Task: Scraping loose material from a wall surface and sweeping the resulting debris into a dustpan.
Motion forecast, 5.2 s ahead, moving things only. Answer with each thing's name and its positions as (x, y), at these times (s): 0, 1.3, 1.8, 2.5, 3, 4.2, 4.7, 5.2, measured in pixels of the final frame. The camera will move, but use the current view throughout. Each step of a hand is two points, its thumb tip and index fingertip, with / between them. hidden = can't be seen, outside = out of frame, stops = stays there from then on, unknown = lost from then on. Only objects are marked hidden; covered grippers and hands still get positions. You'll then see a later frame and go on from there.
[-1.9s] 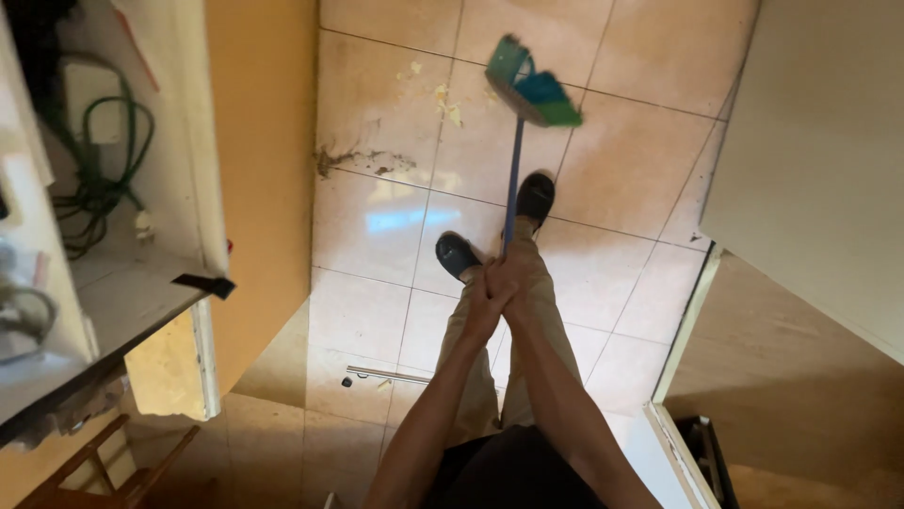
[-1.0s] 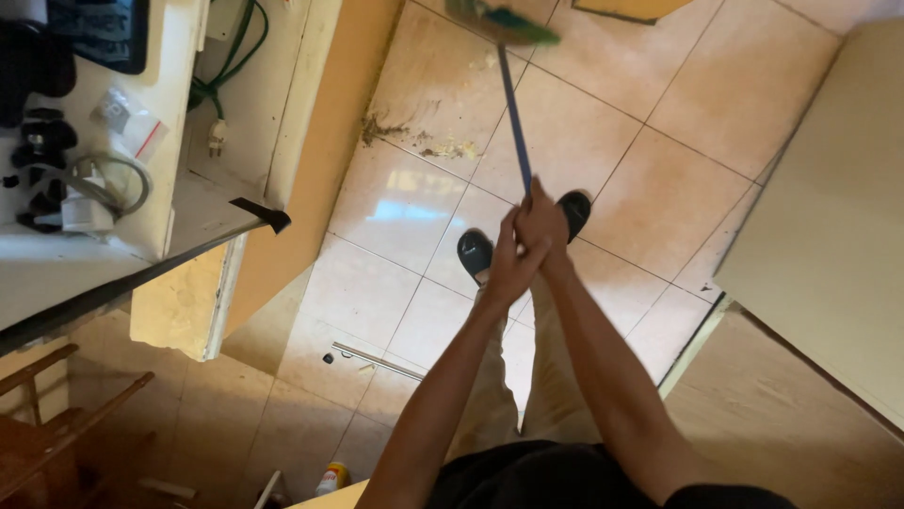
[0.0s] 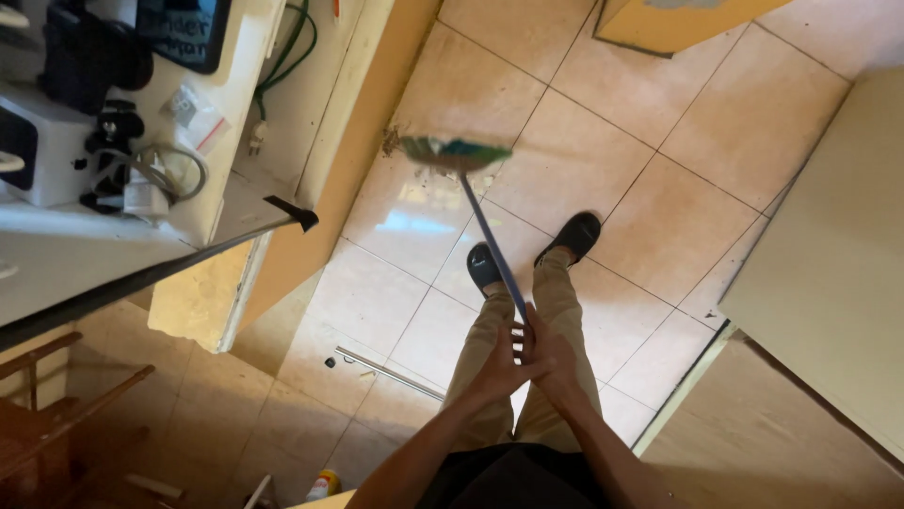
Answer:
blue-handled broom with green bristles: (463, 178) (429, 253) (533, 196) (527, 269) (799, 225) (745, 371) (699, 453) (733, 486)
left hand: (551, 362)/(522, 324) (530, 371)/(516, 359) (594, 331)/(568, 305) (606, 430)/(578, 382) (735, 415)/(736, 364) (638, 476)/(661, 460) outside outside
right hand: (526, 336)/(530, 304) (505, 368)/(508, 330) (571, 291)/(573, 282) (575, 386)/(567, 365) (711, 355)/(724, 332) (641, 440)/(646, 430) (566, 503)/(573, 491) (634, 484)/(613, 460)

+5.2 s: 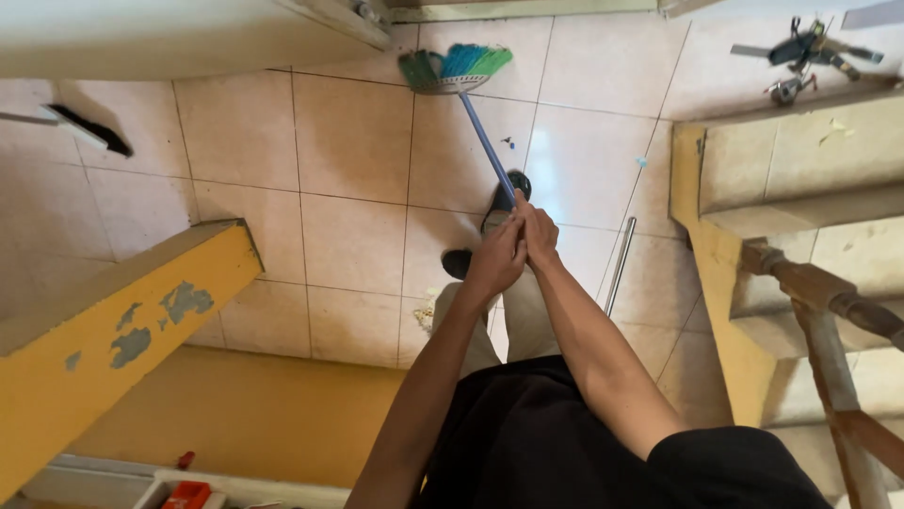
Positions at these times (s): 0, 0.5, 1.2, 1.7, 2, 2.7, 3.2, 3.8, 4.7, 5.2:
blue-handled broom with green bristles: (465, 99) (522, 166) (466, 71) (510, 241) (496, 239) (545, 69) (507, 206) (608, 134) (652, 182) (566, 251)
left hand: (524, 241)/(521, 213) (569, 341)/(567, 321) (477, 241)/(489, 209) (448, 391)/(459, 368) (440, 400)/(452, 384) (467, 232)/(481, 206) (411, 330)/(428, 311) (490, 294)/(498, 278) (576, 298)/(583, 277) (443, 315)/(440, 304)
right hand: (521, 194)/(510, 216) (565, 326)/(565, 285) (482, 213)/(489, 195) (460, 363)/(484, 339) (429, 358)/(439, 348) (470, 199)/(463, 205) (423, 300)/(420, 308) (491, 256)/(486, 260) (542, 259)/(529, 267) (442, 288)/(432, 291)

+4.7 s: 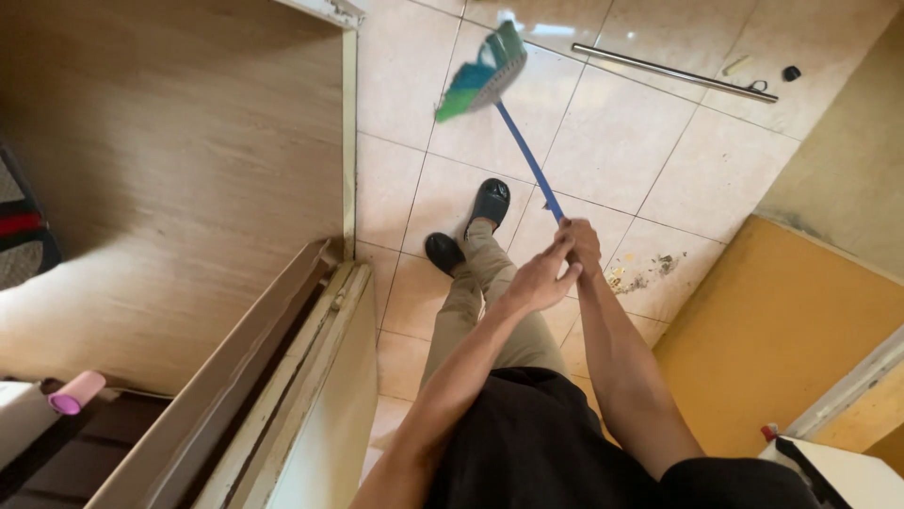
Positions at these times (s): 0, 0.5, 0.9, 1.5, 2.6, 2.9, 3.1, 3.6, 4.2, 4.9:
blue-handled broom with green bristles: (500, 107) (551, 211) (485, 190) (589, 262) (494, 59) outside outside outside outside (551, 48)
left hand: (579, 263)/(568, 232) (557, 372)/(552, 362) (519, 355)/(513, 324) (589, 420)/(595, 379) (550, 352)/(575, 328) (586, 237)/(611, 197) (591, 154)/(620, 106) outside outside (517, 273)/(571, 251)
right hand: (562, 219)/(565, 235) (546, 340)/(549, 345) (511, 287)/(510, 298) (596, 354)/(596, 358) (552, 270)/(549, 269) (569, 145)/(567, 152) (572, 76)/(569, 92) outside outside (516, 234)/(519, 238)

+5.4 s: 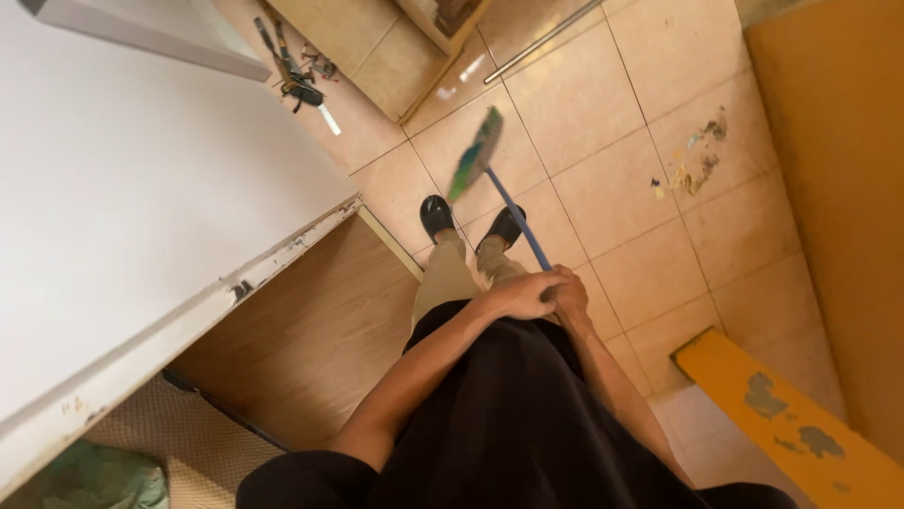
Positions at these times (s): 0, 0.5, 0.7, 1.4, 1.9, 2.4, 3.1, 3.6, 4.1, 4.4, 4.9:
blue-handled broom with green bristles: (489, 171) (484, 162) (523, 159) (704, 163) (696, 13) outside outside outside outside outside outside
left hand: (550, 311)/(570, 279) (542, 281)/(549, 241) (592, 283)/(598, 247) (737, 314)/(772, 294) (787, 132)/(795, 102) (857, 11)/outside outside (835, 21)/(829, 22) (825, 55)/(820, 56) outside (793, 26)/(796, 15)
right hand: (550, 278)/(552, 275) (536, 244)/(541, 245) (582, 245)/(586, 247) (748, 257)/(745, 265) (766, 99)/(760, 112) outside outside (777, 37)/(776, 49) (793, 41)/(789, 52) outside/(759, 6) (719, 54)/(718, 68)

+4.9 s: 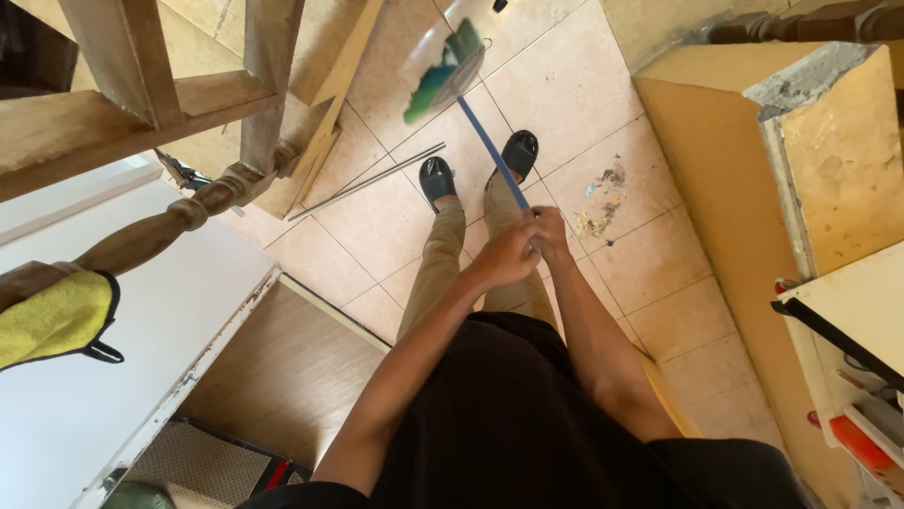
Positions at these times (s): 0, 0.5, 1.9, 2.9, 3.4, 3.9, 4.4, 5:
blue-handled broom with green bristles: (462, 102) (503, 172) (658, 114) (617, 103) stops
thin black loop: (497, 42) (497, 42) (497, 42) (497, 42) (500, 45) (499, 68) (548, 152) (562, 243)
small black plastic piece: (500, 4) (500, 4) (500, 4) hidden hidden hidden (479, 154) (529, 244)
left hand: (534, 252)/(543, 234) (556, 316)/(558, 312) (738, 193)/(771, 150) (573, 145)/(575, 124) (487, 54)/(489, 36) unknown
right hand: (527, 209)/(535, 212) (536, 299)/(544, 296) (803, 172)/(806, 167) (590, 140)/(590, 138) (496, 58)/(501, 50) (498, 77)/(501, 76) (539, 142)/(540, 152) (554, 245)/(546, 242)

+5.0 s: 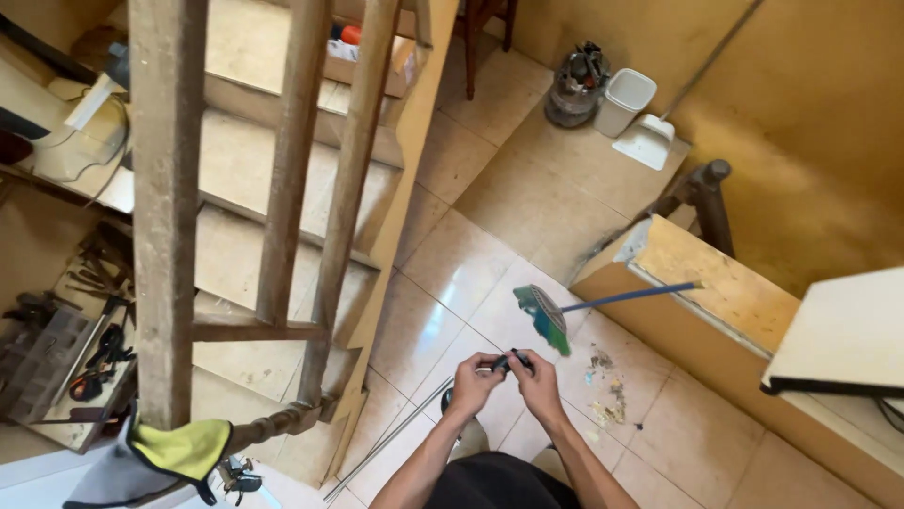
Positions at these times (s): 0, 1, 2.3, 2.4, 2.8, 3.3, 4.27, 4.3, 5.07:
thin black loop: (518, 356) outside outside outside outside outside outside outside outside
small black plastic piece: (499, 363) outside outside outside outside outside outside outside hidden
left hand: (503, 373)/(501, 360) outside outside outside outside outside (903, 507)/(903, 495) (902, 507)/(901, 495) outside
right hand: (512, 357)/(510, 361) outside outside outside outside outside outside outside outside

